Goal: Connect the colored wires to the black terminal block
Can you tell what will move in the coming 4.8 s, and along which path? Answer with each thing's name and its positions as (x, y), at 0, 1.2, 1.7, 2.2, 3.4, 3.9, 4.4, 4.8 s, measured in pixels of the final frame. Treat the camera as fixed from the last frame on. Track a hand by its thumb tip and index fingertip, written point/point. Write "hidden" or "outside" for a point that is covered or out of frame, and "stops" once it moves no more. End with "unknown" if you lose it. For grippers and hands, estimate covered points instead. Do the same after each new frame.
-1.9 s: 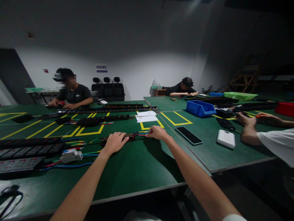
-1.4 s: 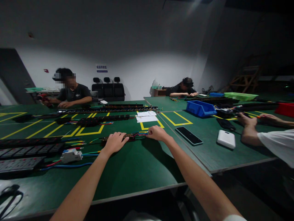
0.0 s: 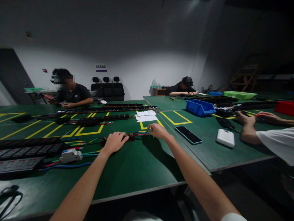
right hand: (151, 133)/(148, 130) (149, 134)/(147, 132) (149, 135)/(147, 132) (150, 135)/(147, 132) (149, 135)/(148, 133) (149, 134)/(148, 132) (150, 136)/(147, 131) (148, 138)/(146, 130)

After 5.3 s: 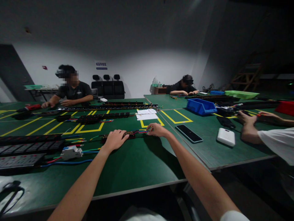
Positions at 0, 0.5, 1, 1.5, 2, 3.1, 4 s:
right hand: (148, 135)/(147, 131) (148, 134)/(147, 131) (148, 134)/(148, 131) (148, 134)/(148, 131) (152, 130)/(148, 132) stops

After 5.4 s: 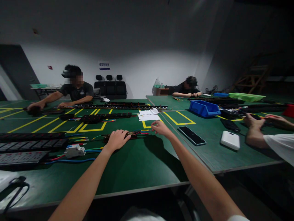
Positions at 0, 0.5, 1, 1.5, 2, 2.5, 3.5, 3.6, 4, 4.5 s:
right hand: (151, 128)/(151, 126) (150, 127)/(150, 127) (147, 128)/(152, 136) (147, 127)/(152, 135) (147, 127)/(151, 135) (147, 127)/(151, 134) (152, 121)/(154, 131) (150, 123)/(154, 131) (150, 124)/(154, 132) (152, 120)/(153, 129)

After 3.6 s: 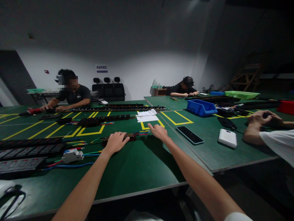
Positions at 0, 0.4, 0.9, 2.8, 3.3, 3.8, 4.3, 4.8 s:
black terminal block with colored wires: (123, 139) (124, 139) (123, 139) (78, 131) stops
black terminal block with colored wires: (92, 122) (92, 122) (92, 122) (92, 123) (97, 113) (123, 118) (121, 135) (119, 136)
left hand: (129, 137)/(127, 135) (129, 138)/(127, 135) (127, 138)/(127, 137) (91, 125)/(98, 121) (98, 114)/(101, 109) (120, 110)/(122, 110) (134, 128)/(130, 134) (129, 131)/(126, 136)

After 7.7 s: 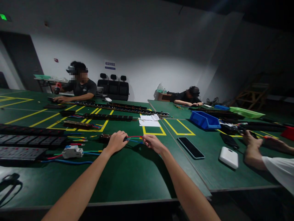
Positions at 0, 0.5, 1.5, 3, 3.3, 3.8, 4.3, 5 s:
right hand: (143, 135)/(143, 140) (142, 134)/(141, 137) (142, 133)/(140, 138) (140, 136)/(138, 134) (141, 139)/(138, 137) (142, 138)/(138, 138) (146, 134)/(147, 139) (148, 130)/(147, 141)

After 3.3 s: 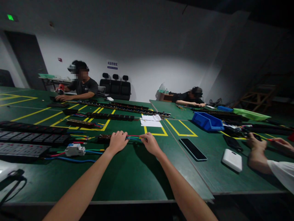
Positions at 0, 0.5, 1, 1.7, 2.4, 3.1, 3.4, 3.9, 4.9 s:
left hand: (128, 138)/(127, 137) (128, 138)/(128, 137) (130, 139)/(130, 134) (133, 140)/(133, 138) stops
right hand: (142, 139)/(139, 136) (143, 138)/(139, 138) (148, 134)/(149, 139) (149, 130)/(148, 141) (148, 133)/(147, 143) (147, 134)/(147, 142) (144, 136)/(145, 144) (148, 134)/(146, 138) (144, 135)/(144, 138)

